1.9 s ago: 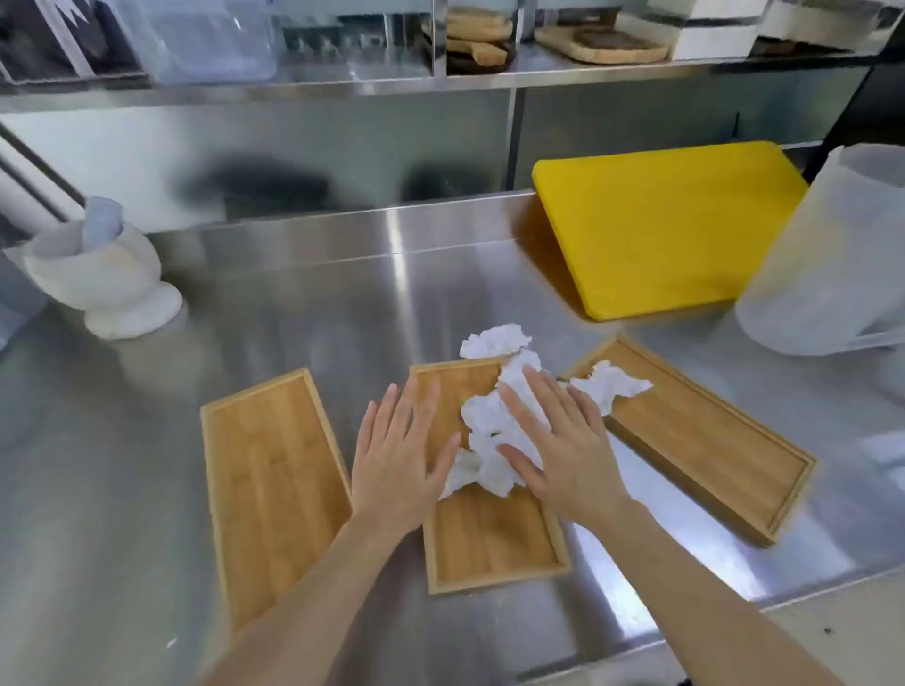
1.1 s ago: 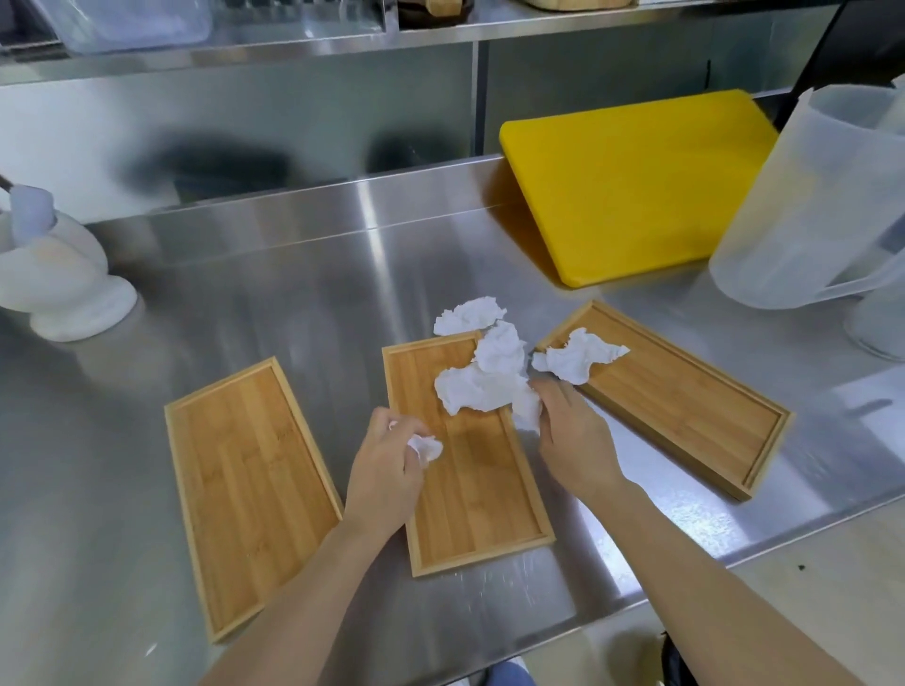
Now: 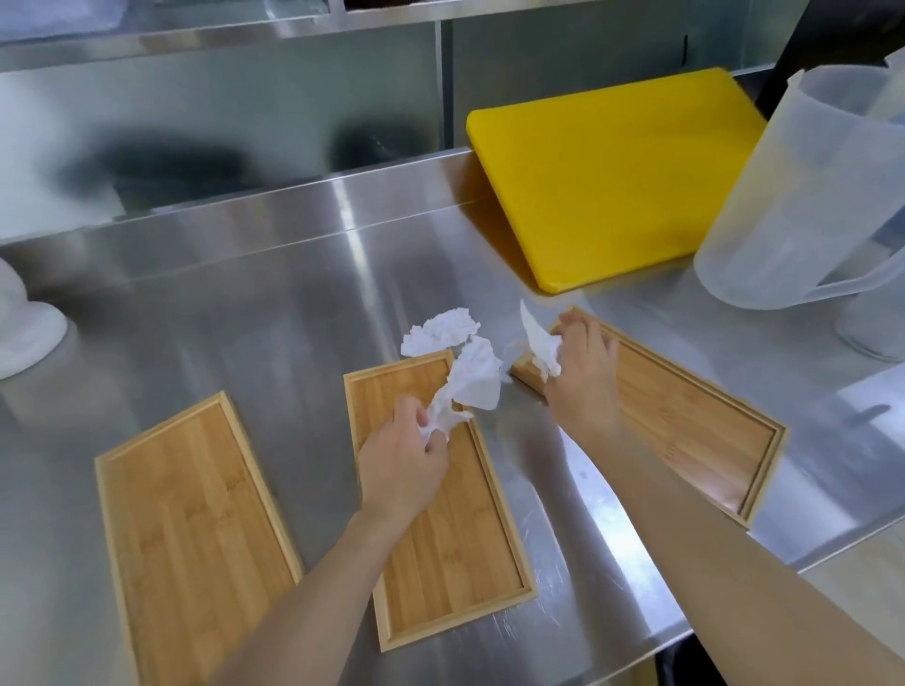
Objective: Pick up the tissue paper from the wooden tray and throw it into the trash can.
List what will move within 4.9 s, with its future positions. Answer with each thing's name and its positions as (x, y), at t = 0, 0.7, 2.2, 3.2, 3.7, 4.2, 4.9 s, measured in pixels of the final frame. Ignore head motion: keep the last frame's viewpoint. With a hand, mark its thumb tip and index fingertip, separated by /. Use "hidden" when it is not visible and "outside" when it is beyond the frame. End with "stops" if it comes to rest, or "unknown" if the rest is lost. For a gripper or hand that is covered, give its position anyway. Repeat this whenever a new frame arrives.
crumpled white tissue: (440, 331) (443, 325) (606, 407) outside outside outside hidden
crumpled white tissue: (477, 373) (472, 363) (724, 463) outside outside outside hidden
left hand: (429, 423)/(422, 420) (417, 315)/(398, 314) (588, 424)/(582, 428) outside outside outside/(831, 633) (891, 525)/(822, 424)
right hand: (559, 375)/(555, 345) (447, 388)/(479, 361) (713, 462)/(731, 448) outside outside outside outside

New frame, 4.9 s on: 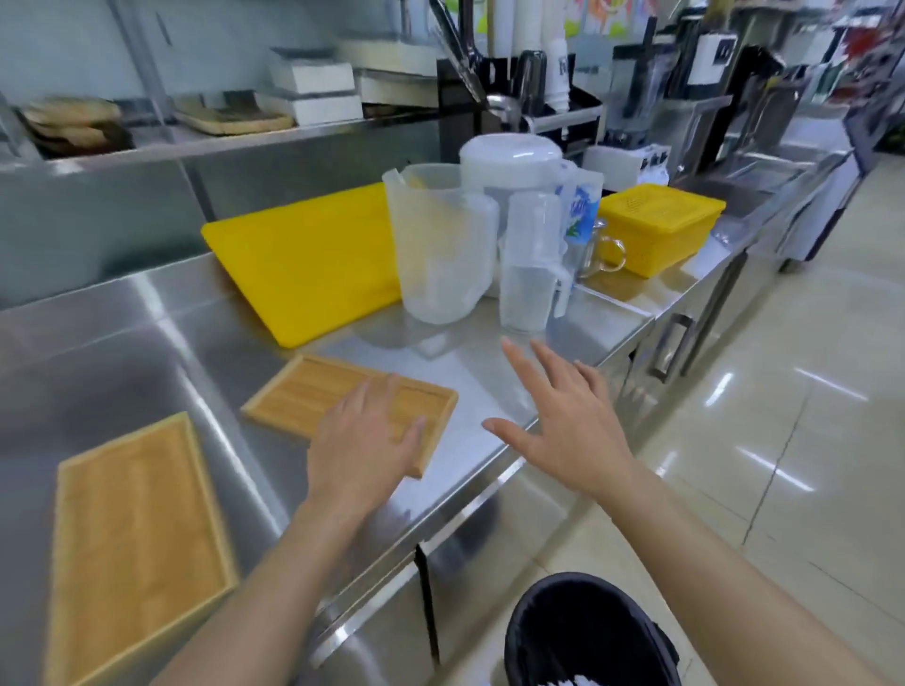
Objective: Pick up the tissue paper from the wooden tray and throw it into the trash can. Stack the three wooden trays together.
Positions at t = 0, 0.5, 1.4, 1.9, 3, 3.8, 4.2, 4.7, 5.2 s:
rectangular wooden tray: (136, 545) (136, 545) (136, 534) (55, 504) outside outside outside outside outside
left hand: (423, 411)/(392, 366) (141, 507)/(102, 470) (77, 578)/(54, 570) outside outside outside outside outside (241, 473)/(214, 439)
right hand: (484, 414)/(504, 336) (225, 479)/(245, 395) (106, 555)/(159, 499) (112, 498)/(102, 493) outside outside outside outside (303, 443)/(319, 402)

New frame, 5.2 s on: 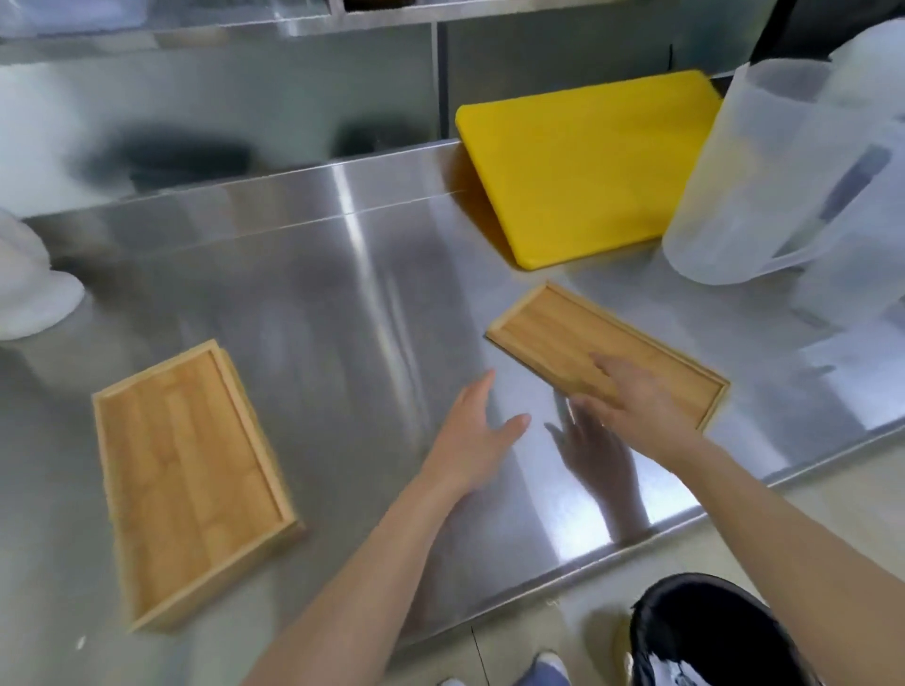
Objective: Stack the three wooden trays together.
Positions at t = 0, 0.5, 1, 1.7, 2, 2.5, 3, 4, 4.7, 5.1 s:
rectangular wooden tray: (191, 478) (191, 478) (191, 478) (191, 478) (191, 478) (191, 478) (196, 483) (207, 492) (191, 479) (182, 485)
rectangular wooden tray: (605, 359) (609, 367) (598, 358) (334, 361) (190, 430) (180, 469) (171, 469) (180, 460) (176, 461) (167, 466)
rectangular wooden tray: (202, 499) (202, 499) (202, 499) (202, 499) (202, 499) hidden hidden (223, 506) (210, 496) (198, 502)
left hand: (527, 412)/(491, 363) (629, 388)/(610, 380) (581, 386)/(567, 389) (283, 409)/(311, 425) (129, 490)/(134, 534) (124, 531)/(125, 569) (193, 594)/(117, 523) (196, 593)/(125, 535) (102, 528)/(148, 546) (75, 540)/(133, 549)
right hand: (575, 395)/(589, 352) (668, 379)/(685, 373) (647, 362)/(673, 378) (401, 366)/(429, 391) (266, 425)/(299, 449) (244, 463)/(279, 476) (234, 560)/(257, 437) (252, 553)/(259, 446) (200, 485)/(249, 479) (185, 491)/(247, 475)

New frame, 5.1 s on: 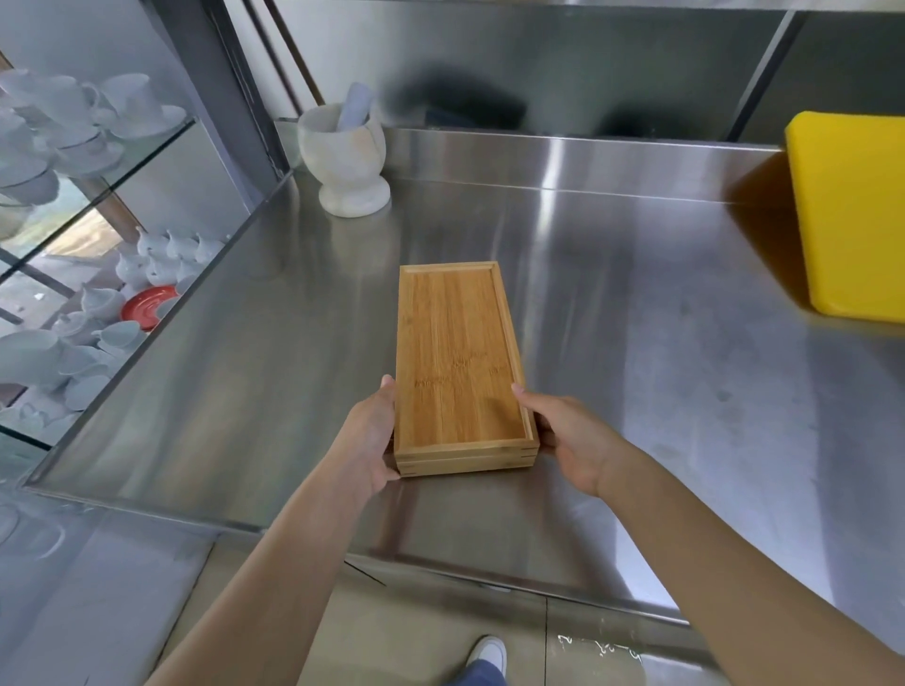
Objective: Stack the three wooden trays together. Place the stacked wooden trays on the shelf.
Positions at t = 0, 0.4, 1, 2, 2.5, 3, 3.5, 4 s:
rectangular wooden tray: (460, 375) (458, 377) (460, 368) outside outside outside outside outside
rectangular wooden tray: (458, 355) (458, 360) (457, 347) outside outside outside outside outside
rectangular wooden tray: (461, 393) (459, 394) (461, 381) outside outside outside outside outside
left hand: (391, 379)/(413, 406) (419, 407)/(413, 427) (417, 387)/(425, 403) outside outside outside outside outside/(562, 14)
right hand: (501, 380)/(501, 390) (510, 392)/(499, 408) (518, 374)/(503, 397) outside outside outside outside outside/(663, 4)

